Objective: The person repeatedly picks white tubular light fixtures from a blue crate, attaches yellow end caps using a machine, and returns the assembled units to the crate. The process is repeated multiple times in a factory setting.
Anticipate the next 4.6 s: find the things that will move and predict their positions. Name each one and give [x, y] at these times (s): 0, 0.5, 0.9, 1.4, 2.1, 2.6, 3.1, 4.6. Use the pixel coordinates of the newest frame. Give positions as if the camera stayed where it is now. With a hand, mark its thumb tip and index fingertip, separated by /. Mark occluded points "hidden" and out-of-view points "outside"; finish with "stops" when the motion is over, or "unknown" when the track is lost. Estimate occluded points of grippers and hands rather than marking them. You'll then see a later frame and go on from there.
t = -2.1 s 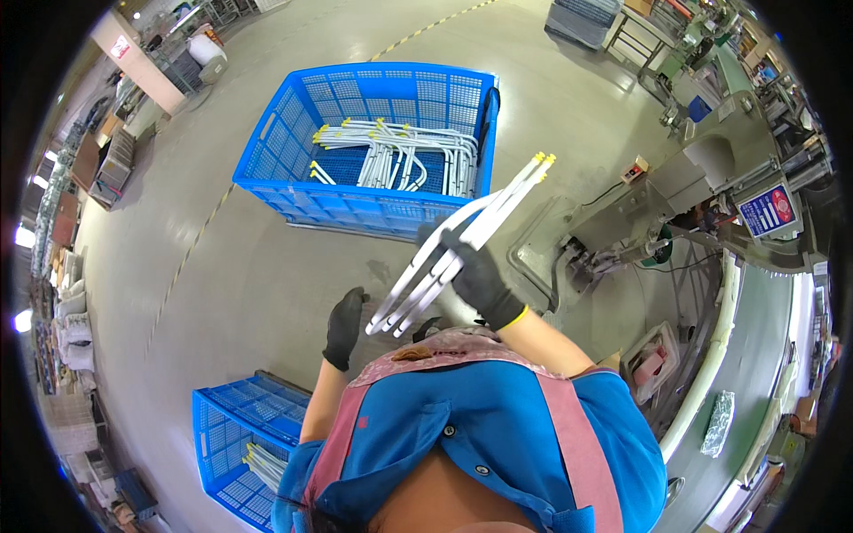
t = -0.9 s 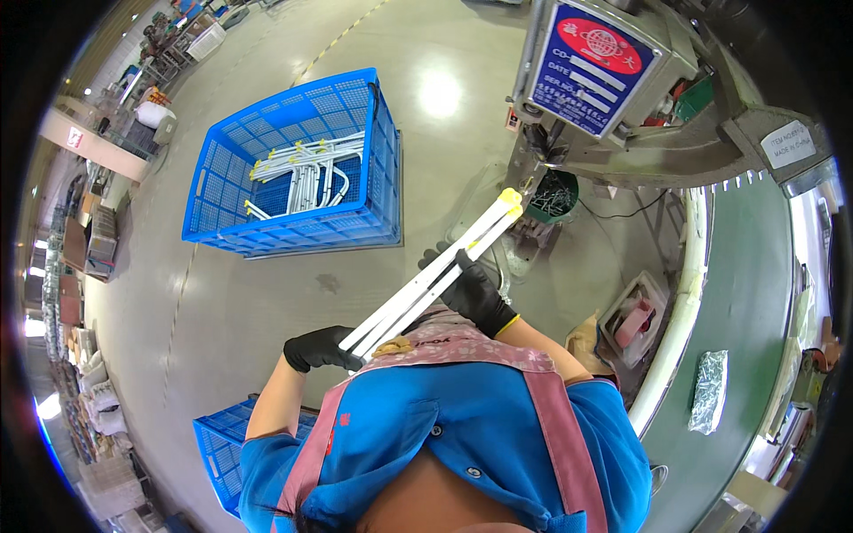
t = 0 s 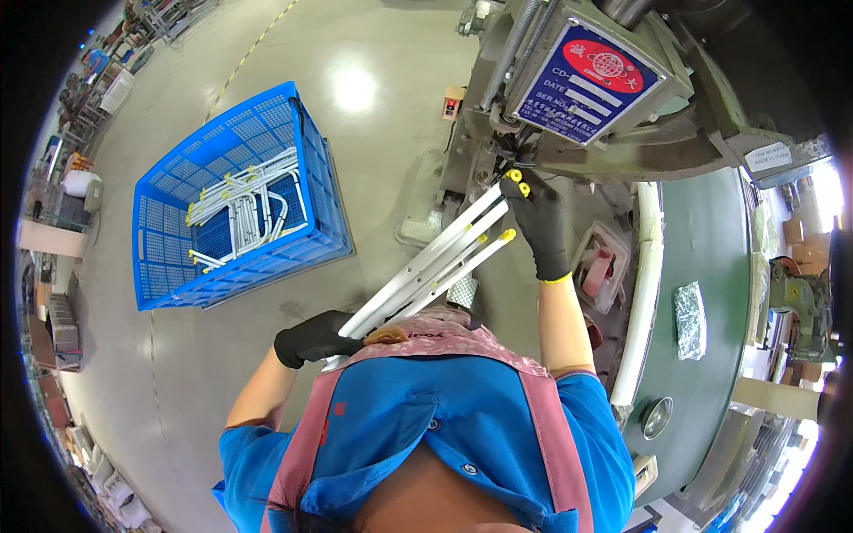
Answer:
bundle of white U-shaped tubes with yellow caps: [433, 269] [421, 260] [418, 266] [419, 278] [426, 286] [430, 279] [436, 285] [429, 290]
left hand: [362, 348]/[371, 330] [359, 334]/[372, 322] [361, 338]/[369, 325] [371, 347]/[376, 343] [395, 360]/[397, 350] [397, 356]/[398, 347] [409, 363]/[410, 357] [409, 373]/[407, 364]
right hand: [505, 186]/[511, 173] [497, 177]/[505, 170] [499, 177]/[506, 170] [491, 165]/[496, 145] [478, 187]/[478, 187] [487, 187]/[486, 178] [487, 190]/[488, 178] [462, 162]/[458, 162]

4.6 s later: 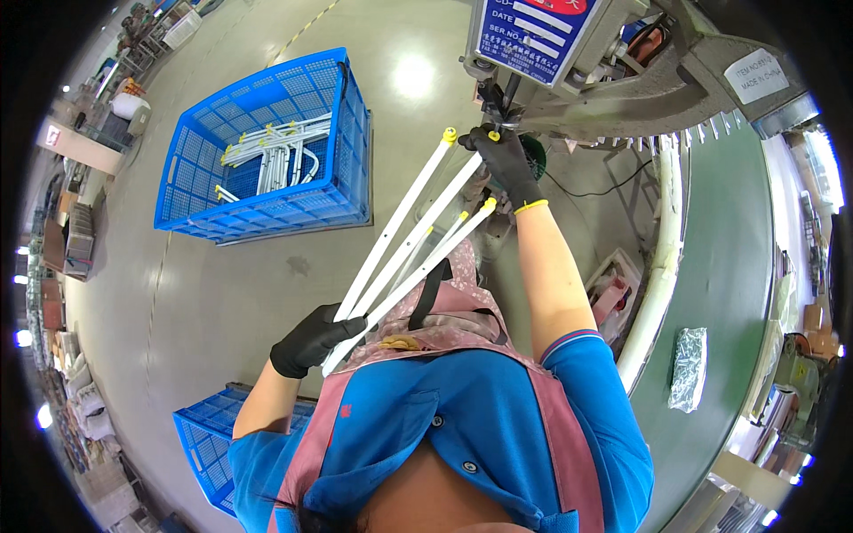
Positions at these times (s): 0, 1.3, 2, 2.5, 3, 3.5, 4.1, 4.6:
bundle of white U-shaped tubes with yellow caps: [407, 248] [407, 247] [401, 243] [392, 238] [394, 247] [392, 257] [313, 198] [399, 197]
left hand: [363, 324]/[368, 319] [362, 325]/[369, 315] [358, 324]/[366, 311] [362, 323]/[368, 311] [359, 327]/[364, 317] [360, 331]/[365, 315] [309, 218]/[319, 158] [257, 215]/[302, 164]
right hand: [471, 135]/[468, 136] [492, 210]/[492, 208] [501, 161]/[505, 151] [489, 144]/[494, 136] [487, 164]/[489, 165] [500, 210]/[498, 217] [450, 298]/[423, 312] [514, 222]/[472, 200]

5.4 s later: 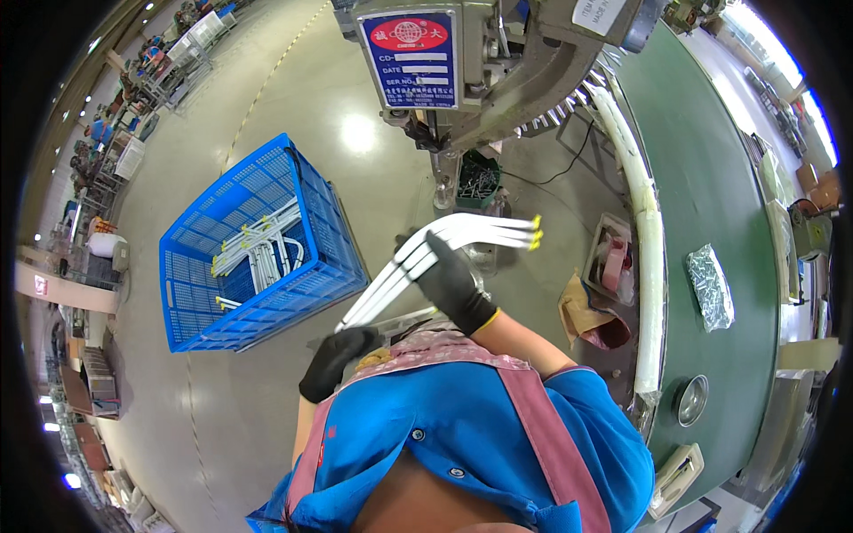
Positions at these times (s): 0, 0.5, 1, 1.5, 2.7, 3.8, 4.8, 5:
bundle of white U-shaped tubes with yellow caps: [416, 260] [470, 237] [430, 275] [417, 281] [395, 288] [410, 291] [399, 292] [400, 293]
left hand: [354, 331]/[369, 328] [438, 306]/[451, 292] [394, 346]/[400, 329] [382, 350]/[390, 335] [354, 354]/[361, 349] [380, 362]/[386, 351] [382, 368]/[388, 360] [385, 368]/[387, 361]
right hand: [433, 237]/[414, 234] [413, 335]/[396, 329] [496, 167]/[491, 156] [473, 167]/[467, 169] [439, 188]/[443, 184] [461, 196]/[464, 188] [433, 171]/[433, 166] [427, 170]/[426, 170]

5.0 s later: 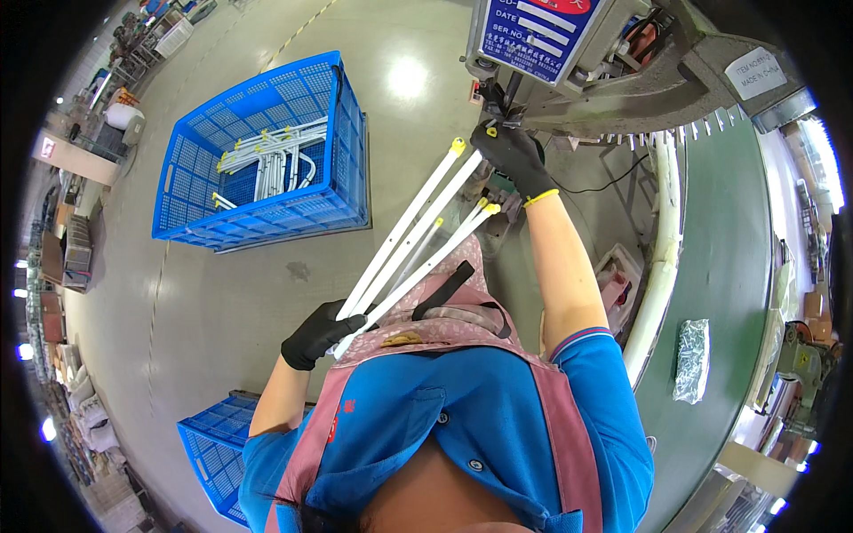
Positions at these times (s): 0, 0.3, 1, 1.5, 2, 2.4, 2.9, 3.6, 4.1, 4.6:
bundle of white U-shaped tubes with yellow caps: [405, 248] [403, 255] [407, 254] [395, 249] [387, 247] [383, 232] [384, 240] [381, 241] [347, 245] [226, 344]
left hand: [364, 320]/[367, 313] [363, 342]/[367, 320] [361, 338]/[370, 319] [340, 326]/[348, 308] [350, 345]/[354, 327] [350, 328]/[353, 310] [346, 335]/[351, 317] [348, 328]/[351, 313] [330, 330]/[333, 310] [230, 349]/[222, 306]
right hand: [476, 135]/[475, 135] [475, 151]/[476, 144] [488, 222]/[485, 219] [493, 179]/[496, 167] [489, 164]/[494, 151] [484, 146]/[493, 133] [466, 137]/[467, 139] [499, 181]/[500, 176] [482, 227]/[477, 231] [412, 259]/[408, 262]

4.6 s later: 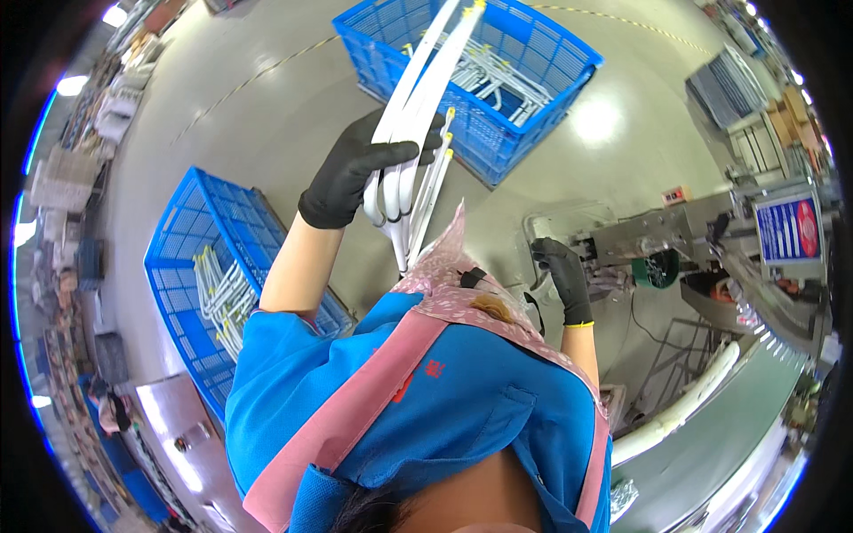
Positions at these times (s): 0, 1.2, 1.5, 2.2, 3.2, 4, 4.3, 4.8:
bundle of white U-shaped tubes with yellow caps: [404, 140] [198, 375] [213, 381] hidden hidden hidden hidden hidden
left hand: [416, 147]/[431, 113] [154, 415]/[154, 402] [213, 428]/[209, 427] [300, 241]/[302, 235] [438, 98]/[440, 96] [506, 160]/[500, 157] [502, 172]/[492, 164] [517, 169]/[516, 168]
right hand: [544, 245]/[534, 244] [247, 332]/[241, 328] [258, 362]/[235, 354] [362, 230]/[373, 223] [535, 146]/[553, 158] [540, 131]/[546, 145] stops

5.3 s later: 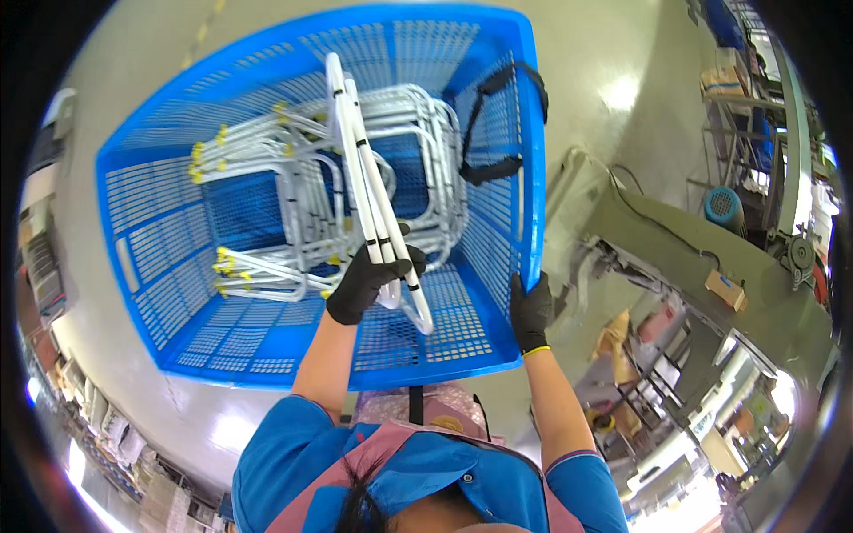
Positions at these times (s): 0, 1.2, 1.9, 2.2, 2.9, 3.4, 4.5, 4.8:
bundle of white U-shaped tubes with yellow caps: [373, 193] outside outside outside outside [605, 508] [637, 481] [630, 474]
left hand: [410, 266]/[411, 233] outside outside outside [466, 520]/[464, 503] [573, 528]/[584, 503] [579, 520]/[583, 496] [569, 501]/[572, 483]
right hand: [514, 277]/[532, 273] outside outside outside outside [553, 523]/[545, 522] [707, 435]/[707, 425] [708, 429]/[711, 416]

